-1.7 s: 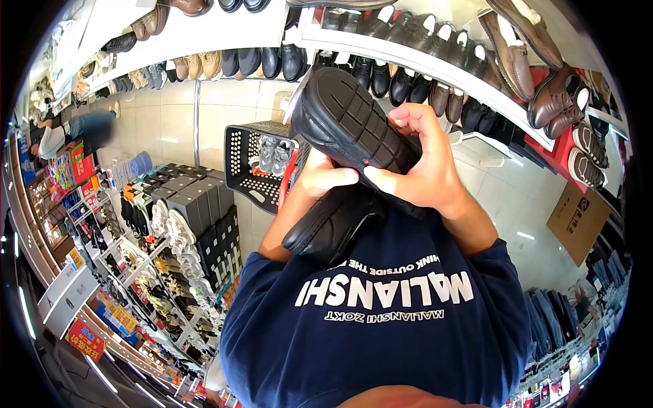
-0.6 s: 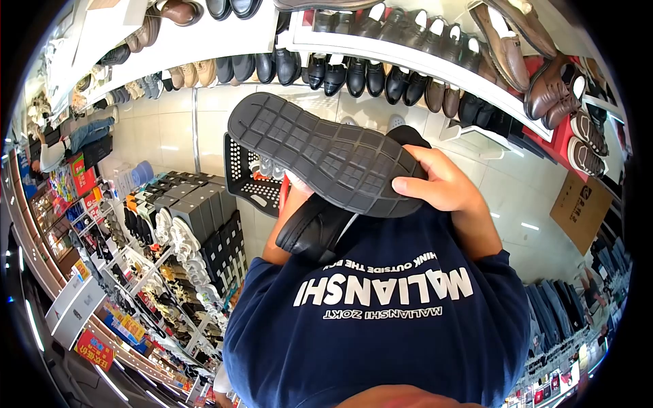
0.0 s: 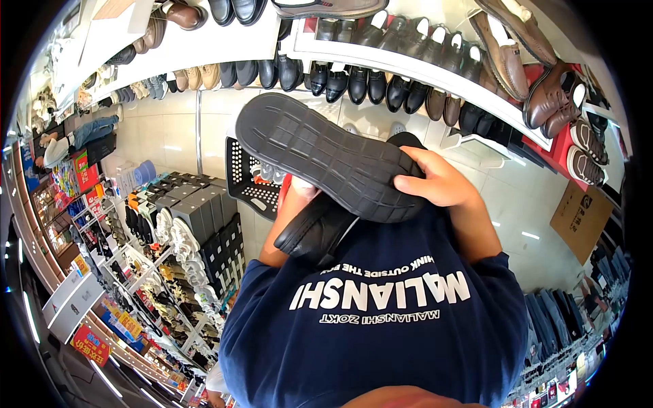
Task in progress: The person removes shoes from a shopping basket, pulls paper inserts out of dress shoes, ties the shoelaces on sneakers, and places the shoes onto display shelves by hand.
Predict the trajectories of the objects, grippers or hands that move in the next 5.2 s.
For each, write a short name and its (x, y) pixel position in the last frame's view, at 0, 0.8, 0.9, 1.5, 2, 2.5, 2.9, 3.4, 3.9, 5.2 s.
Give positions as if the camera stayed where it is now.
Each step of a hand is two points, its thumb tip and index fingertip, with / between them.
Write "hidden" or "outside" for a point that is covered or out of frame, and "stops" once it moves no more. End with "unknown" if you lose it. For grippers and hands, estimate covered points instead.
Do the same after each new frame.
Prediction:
black leather slip-on shoe: (329, 158) (382, 126) (392, 126) (389, 148) (319, 161) (246, 179) (250, 164) (241, 145) hidden hidden
black leather slip-on shoe: (316, 230) (373, 218) (370, 220) (328, 192) (244, 217) (229, 195) (246, 179) (133, 133) stops
black shopping basket with red handle: (255, 178) (255, 178) (255, 178) (255, 178) (255, 178) (255, 178) (255, 178) (255, 178) (173, 167) (127, 155)
left hand: (304, 161)/(326, 132) (385, 149)/(391, 131) (385, 150)/(391, 140) (309, 160)/(349, 164) (231, 233)/(245, 207) (233, 199)/(233, 196) (246, 183)/(251, 183) (254, 184)/(257, 185) (243, 201)/(239, 200) (171, 181)/(172, 179)
right hand: (394, 185)/(381, 162) (437, 194)/(420, 138) (448, 187)/(422, 145) (429, 175)/(404, 162) (349, 195)/(323, 177) (238, 180)/(239, 178) (243, 161)/(246, 163) (259, 170)/(270, 166) (234, 192)/(242, 179) (175, 166)/(177, 165)

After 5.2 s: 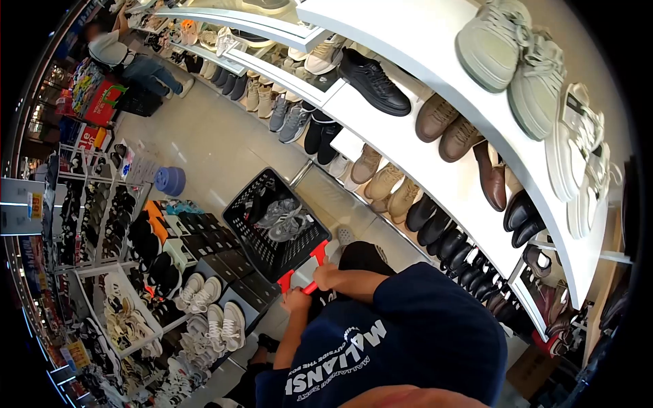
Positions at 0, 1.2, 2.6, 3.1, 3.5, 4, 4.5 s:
black shopping basket with red handle: (276, 226) (221, 174) (194, 123) (208, 140) stops
gray mesh sneaker: (278, 212) (278, 212) (278, 212) (278, 212) (278, 212) (212, 133) (216, 135)
gray mesh sneaker: (290, 228) (290, 228) (290, 228) (290, 228) (290, 228) (221, 137) (221, 140)
left hand: (305, 294)/(301, 290) (227, 205)/(226, 205) (187, 143)/(192, 153) (205, 139)/(208, 132) (220, 135)/(217, 132) (213, 130)/(208, 135) (212, 131)/(211, 137)
right hand: (325, 283)/(322, 280) (242, 197)/(240, 191) (233, 146)/(242, 146) (246, 157)/(252, 161) (240, 136)/(245, 139) (215, 139)/(226, 137) (214, 145)/(221, 146)

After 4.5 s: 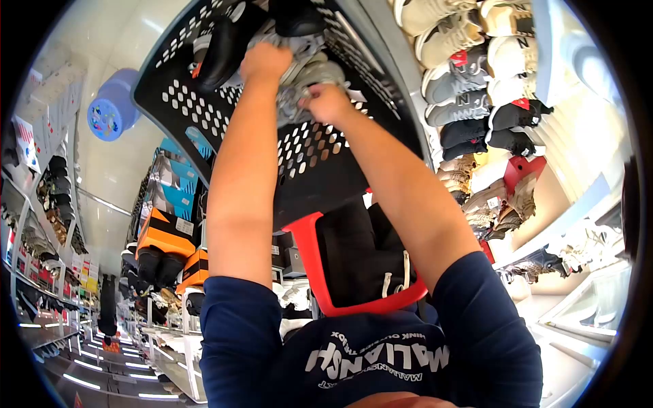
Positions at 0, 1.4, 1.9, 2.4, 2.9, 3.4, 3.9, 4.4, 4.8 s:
gray mesh sneaker: (286, 51) (559, 397) hidden hidden hidden hidden hidden hidden hidden
gray mesh sneaker: (315, 84) (535, 375) (570, 370) (588, 349) (587, 355) stops
right hand: (299, 102)/(308, 92) (530, 400)/(530, 398) unknown

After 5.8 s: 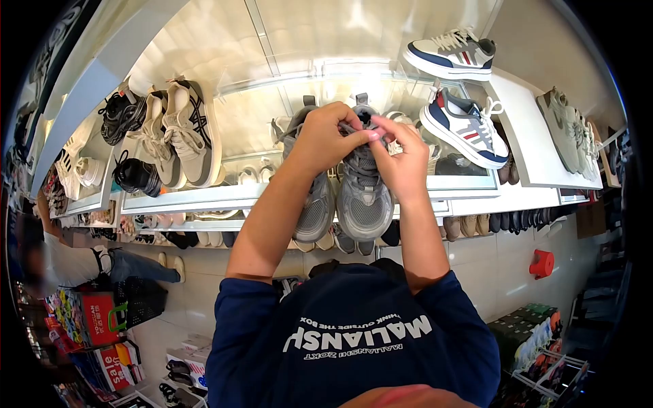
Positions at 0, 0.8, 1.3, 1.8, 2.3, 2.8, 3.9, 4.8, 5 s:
gray mesh sneaker: (364, 175) (360, 177) (361, 175) (361, 177) (366, 177) (367, 178) (362, 169) (383, 149) (336, 143)
left hand: (373, 135)/(354, 127) (367, 146)/(358, 145) (363, 139)/(362, 122) (366, 137)/(364, 129) (363, 147)/(355, 137) (342, 137)/(334, 131) (365, 202)/(347, 158) (391, 212)/(377, 159) (353, 199)/(303, 130)
right hand: (373, 137)/(375, 117) (378, 140)/(378, 130) (373, 141)/(372, 136) (367, 151)/(372, 145) (382, 147)/(392, 148) (391, 153)/(400, 155) (356, 242)/(385, 181) (426, 233)/(422, 171) (410, 228)/(430, 167)

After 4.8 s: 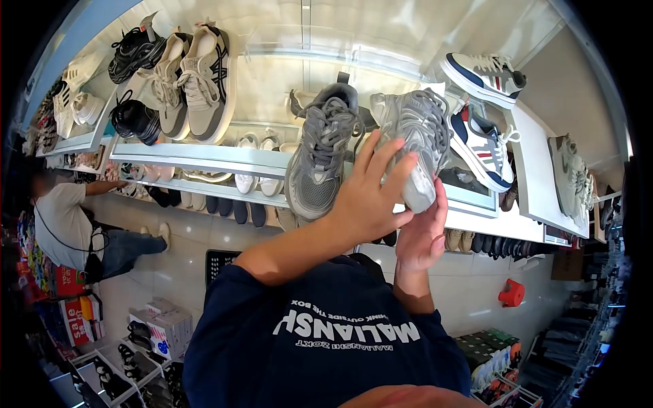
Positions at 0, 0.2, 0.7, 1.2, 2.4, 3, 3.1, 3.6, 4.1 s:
gray mesh sneaker: (323, 151) (323, 151) (323, 151) (323, 151) (393, 179) (425, 190) (427, 190) (441, 195) (429, 195)
gray mesh sneaker: (415, 145) (384, 125) (308, 42) (302, 20) (301, 27) stops
left hand: (406, 208)/(412, 153) (387, 185)/(351, 103) (225, 70)/(235, 50) (252, 32)/(235, 28) (387, 189)/(373, 145) (414, 151)/(410, 144) (414, 155)/(415, 149) (426, 169)/(429, 155) (403, 150)/(405, 149)
right hand: (443, 235)/(442, 175) (428, 228)/(455, 173) (372, 82)/(393, 59) (340, 45)/(368, 29) (399, 176)/(414, 161) (431, 175)/(438, 159) (430, 174)/(433, 158) (434, 171)/(433, 166) (431, 163)/(429, 159)

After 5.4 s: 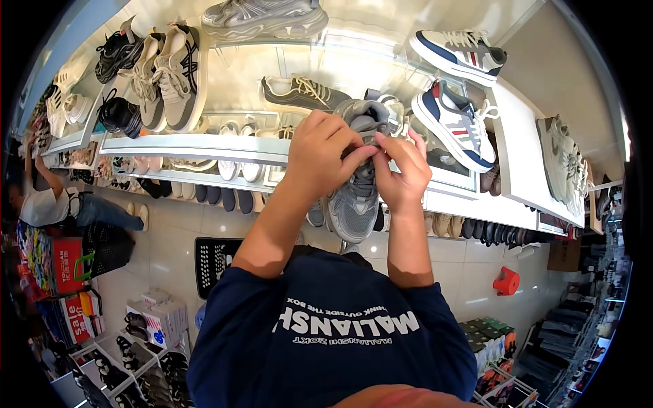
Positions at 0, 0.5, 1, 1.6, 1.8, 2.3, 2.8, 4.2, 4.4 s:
gray mesh sneaker: (357, 171) (356, 169) (356, 170) (360, 171) (358, 171) (360, 172) (356, 169) (227, 104) (232, 105)
left hand: (370, 149)/(356, 145) (322, 180)/(306, 180) (366, 151)/(364, 134) (360, 134)/(368, 124) (358, 142)/(353, 131) (347, 144)/(337, 135) (322, 144)/(318, 144) (273, 154)/(243, 119) (249, 184)/(240, 163)
right hand: (378, 147)/(380, 138) (380, 140)/(381, 127) (376, 138)/(381, 120) (369, 152)/(374, 125) (377, 139)/(383, 131) (402, 140)/(409, 143) (392, 149)/(397, 153) (252, 107)/(233, 78) (262, 107)/(246, 67)

